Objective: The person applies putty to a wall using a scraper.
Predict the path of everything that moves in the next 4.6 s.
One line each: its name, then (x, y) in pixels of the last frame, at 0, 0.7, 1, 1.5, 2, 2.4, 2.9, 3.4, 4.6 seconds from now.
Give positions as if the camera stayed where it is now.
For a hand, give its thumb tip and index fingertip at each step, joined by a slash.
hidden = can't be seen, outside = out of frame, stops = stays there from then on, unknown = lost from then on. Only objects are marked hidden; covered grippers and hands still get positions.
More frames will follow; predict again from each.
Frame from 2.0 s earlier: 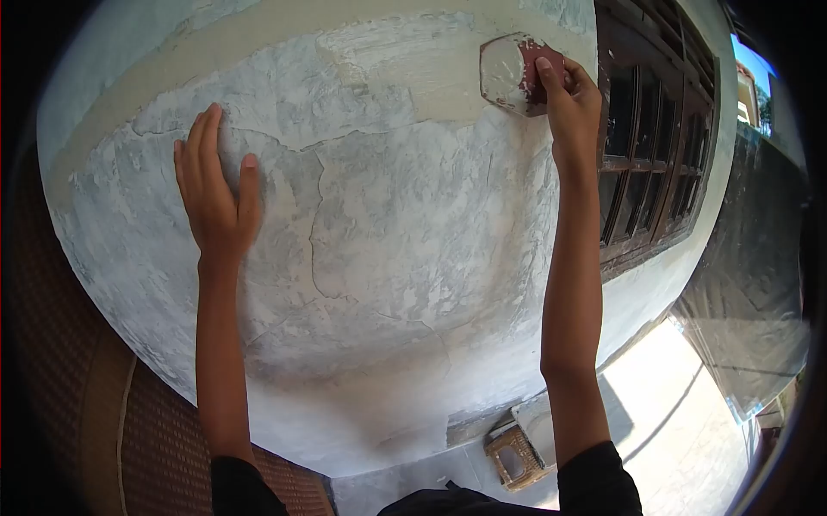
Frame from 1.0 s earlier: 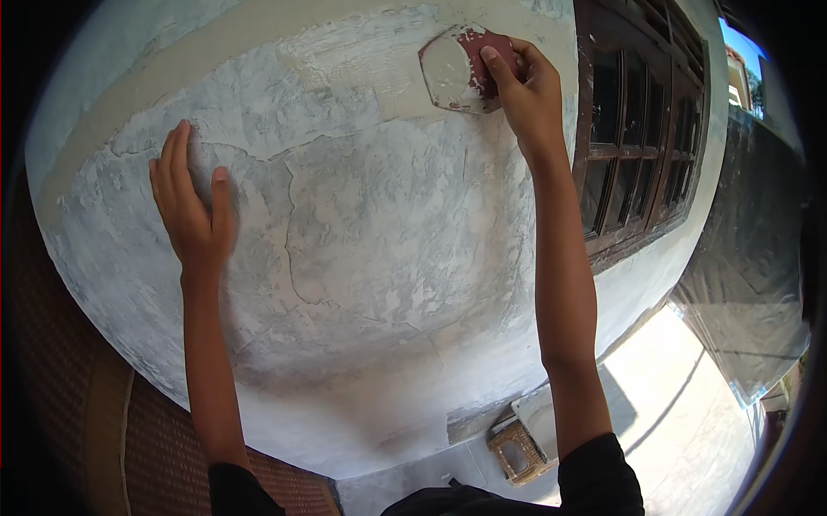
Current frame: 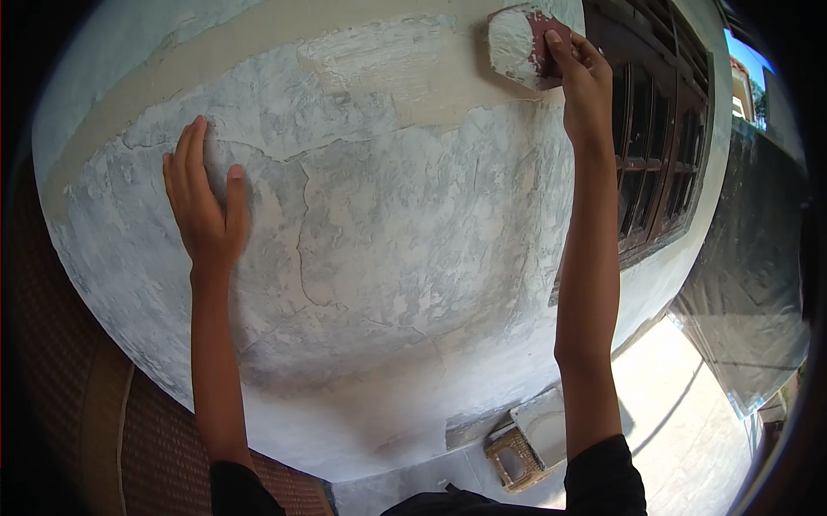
red putty scraper: (527, 48) (457, 26) (485, 25) (491, 31) (478, 29) (495, 26) (479, 25) (491, 25) (499, 29)
right hand: (549, 33)/(547, 30) outside/(490, 3) (514, 8)/(511, 11) (511, 8)/(509, 11) (512, 4)/(510, 7) (518, 4)/(514, 8) (508, 6)/(506, 7) (517, 6)/(513, 10) (521, 8)/(514, 13)

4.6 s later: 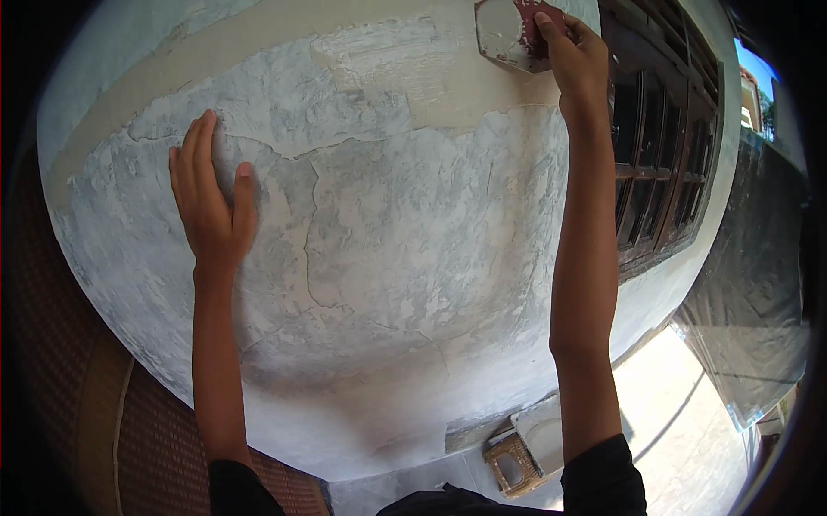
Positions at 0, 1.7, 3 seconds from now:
red putty scraper: (517, 32) (558, 62) (524, 37)
right hand: (539, 11)/(532, 16) (576, 48)/(577, 45) (554, 18)/(548, 21)

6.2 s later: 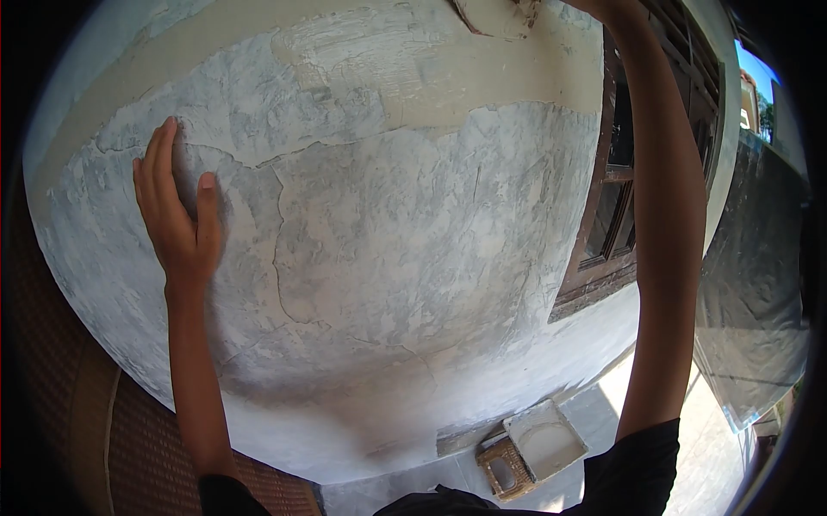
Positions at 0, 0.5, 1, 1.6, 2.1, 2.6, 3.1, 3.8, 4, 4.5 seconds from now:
red putty scraper: (495, 13) (503, 8) (518, 23) (546, 47) (540, 54) (541, 33) (499, 17) (499, 12) (499, 13) (525, 17)
right hand: outside outside outside/(542, 6) (570, 35)/(564, 32) (564, 37)/(560, 33) (561, 9)/(554, 6) outside outside outside outside

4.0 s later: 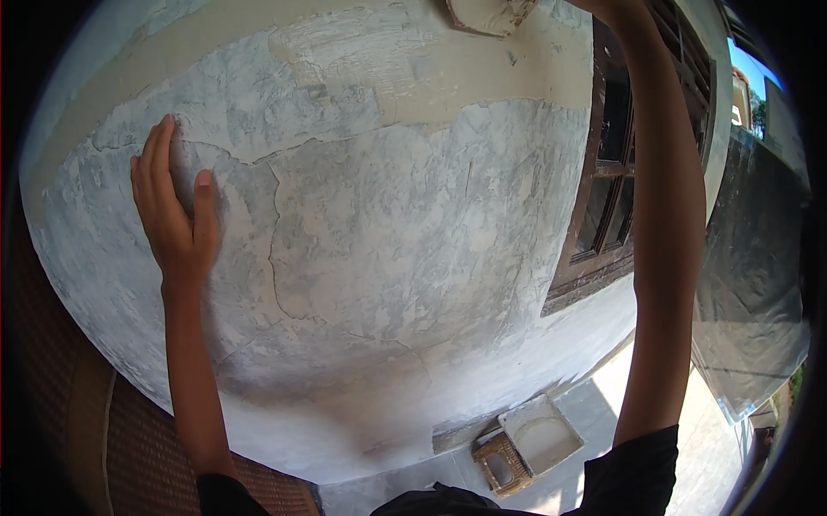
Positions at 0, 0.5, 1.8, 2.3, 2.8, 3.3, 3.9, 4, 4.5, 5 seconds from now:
red putty scraper: (491, 13) (517, 17) (519, 50) (538, 56) (537, 56) (544, 40) (546, 35) (534, 29) (526, 56) (554, 55)
right hand: outside outside (553, 36)/(547, 32) (558, 42)/(553, 39) (560, 40)/(553, 36) (559, 22)/(550, 16) (559, 6)/(550, 15) (553, 5)/(543, 13) (550, 39)/(544, 33) (573, 39)/(566, 33)

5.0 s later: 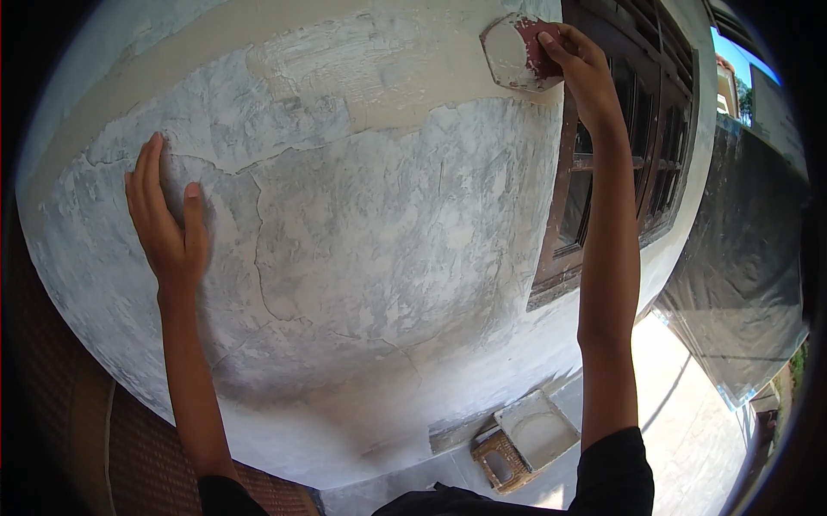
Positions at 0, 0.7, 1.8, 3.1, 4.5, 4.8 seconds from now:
red putty scraper: (522, 53) (499, 45) (501, 40) (448, 63) (474, 74) (451, 69)
right hand: (540, 35)/(534, 30) (523, 29)/(521, 25) (525, 21)/(517, 18) (464, 39)/(469, 34) (492, 51)/(492, 47) (479, 46)/(479, 41)

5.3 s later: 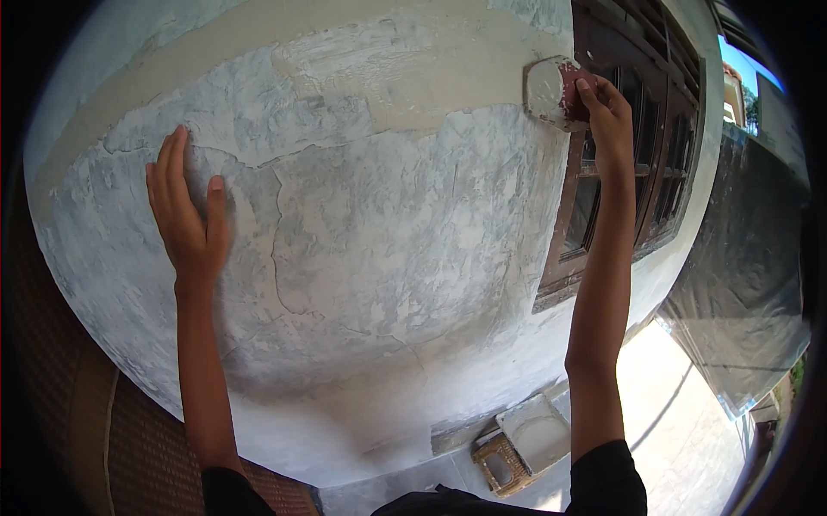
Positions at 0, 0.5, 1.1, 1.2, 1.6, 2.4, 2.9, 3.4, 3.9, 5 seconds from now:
red putty scraper: (560, 93) (491, 66) (602, 103) (588, 88) (521, 71) (563, 55) (547, 51) (538, 41) (553, 45) (543, 43)
left hand: (214, 173)/(186, 130) (213, 173)/(186, 128) (214, 171)/(187, 128) (216, 169)/(186, 128) (214, 170)/(187, 128) (278, 151)/(246, 103) (277, 151)/(248, 105) unknown
right hand: (576, 78)/(572, 76) (517, 49)/(521, 44) (614, 93)/(612, 91) (605, 80)/(602, 76) (546, 58)/(548, 53) (581, 32)/(572, 35) (544, 11)/(536, 20) outside (570, 9)/(561, 13) outside

